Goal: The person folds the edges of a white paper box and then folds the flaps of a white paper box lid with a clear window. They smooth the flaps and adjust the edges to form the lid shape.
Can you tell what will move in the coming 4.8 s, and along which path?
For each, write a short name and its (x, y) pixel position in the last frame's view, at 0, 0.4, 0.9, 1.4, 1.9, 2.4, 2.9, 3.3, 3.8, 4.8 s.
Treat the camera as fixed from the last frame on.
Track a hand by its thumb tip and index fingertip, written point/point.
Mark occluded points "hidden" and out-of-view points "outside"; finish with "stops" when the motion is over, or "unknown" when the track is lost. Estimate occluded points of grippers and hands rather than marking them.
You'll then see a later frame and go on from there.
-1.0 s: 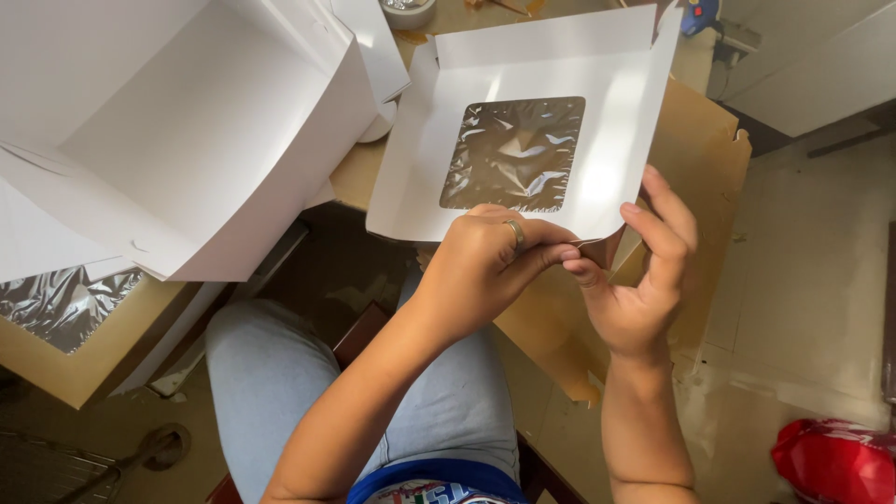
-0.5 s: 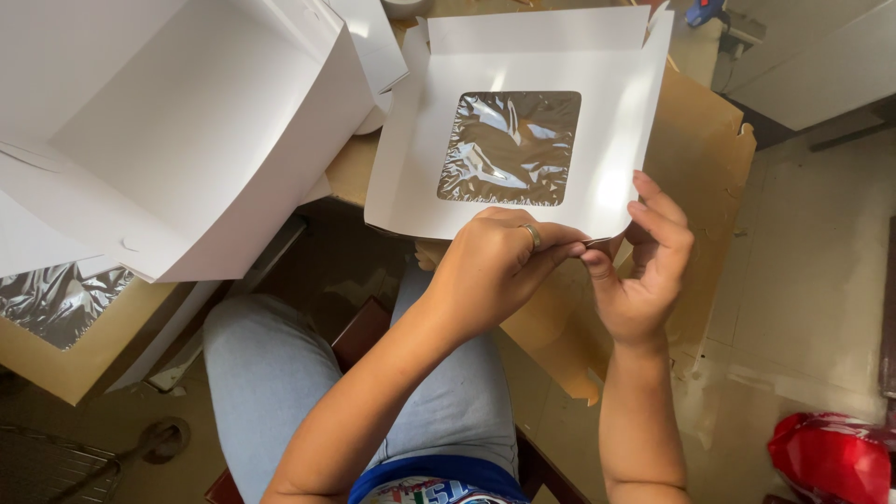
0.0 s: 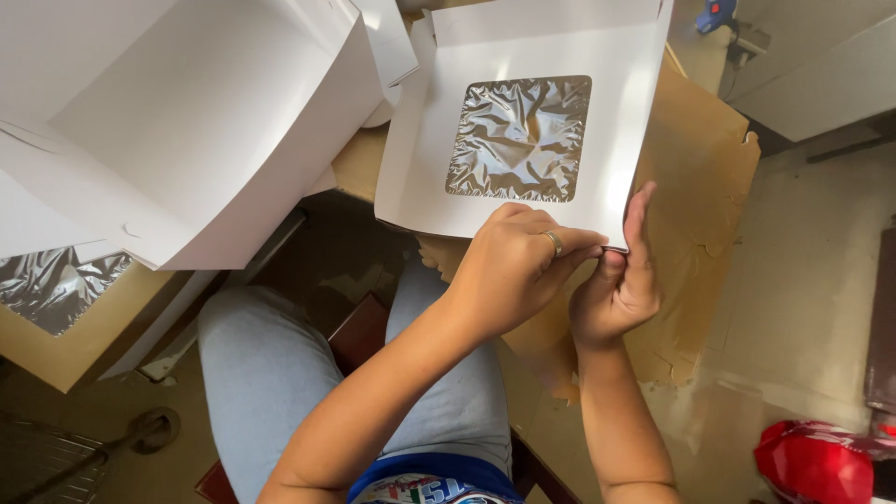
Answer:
white paper box lid with clear window: (521, 133) (513, 133) (509, 147) (507, 155) (501, 159) (539, 236) (522, 191) (530, 232) (598, 218) (577, 181)
left hand: (590, 257)/(595, 243) (584, 261)/(595, 249) (563, 256)/(577, 237) (547, 267)/(572, 251) (538, 265)/(559, 254) (477, 323)/(485, 326) (570, 319)/(616, 281) (501, 347)/(540, 336) (508, 335)/(535, 296) (491, 260)/(489, 244)
right hand: (615, 246)/(635, 203) (620, 254)/(632, 212) (621, 250)/(652, 210) (597, 280)/(619, 265) (604, 258)/(620, 246) (680, 219)/(699, 189) (672, 225)/(661, 216) (643, 269)/(627, 243) (604, 325)/(625, 320) (523, 246)/(538, 249)

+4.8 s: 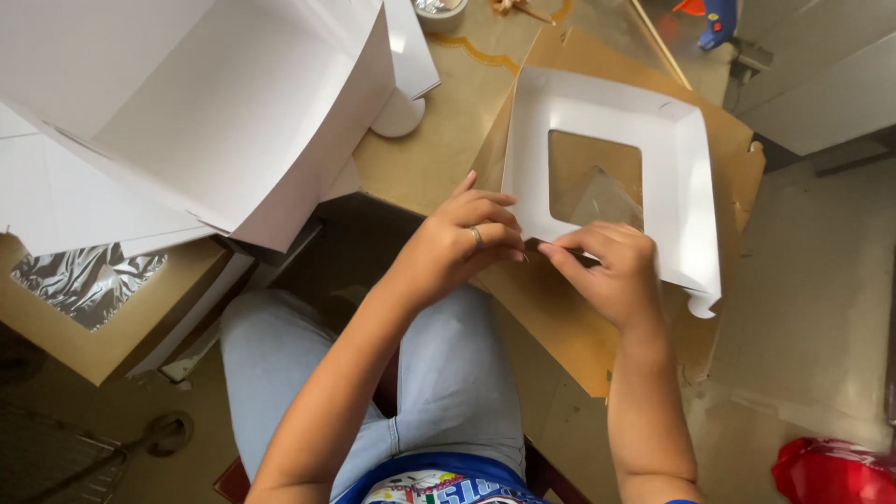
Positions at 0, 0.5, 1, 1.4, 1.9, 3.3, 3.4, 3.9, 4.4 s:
white paper box lid with clear window: (599, 182) (585, 167) (575, 171) (573, 169) (587, 174) (551, 152) (549, 153) (543, 145) (540, 145)
left hand: (516, 260)/(514, 244) (500, 227)/(496, 215) (498, 232)/(515, 212) (517, 257)/(544, 180) (507, 284)/(554, 182) (513, 273)/(531, 240) (551, 295)/(573, 259) (550, 249)/(552, 245) (549, 250)/(549, 236)
right hand: (545, 246)/(561, 249) (519, 227)/(528, 228) (524, 234)/(526, 227) (506, 259)/(508, 240) (506, 250)/(504, 238) (638, 260)/(620, 243) (619, 271)/(603, 248) (574, 280)/(590, 273) (583, 267)/(595, 270)

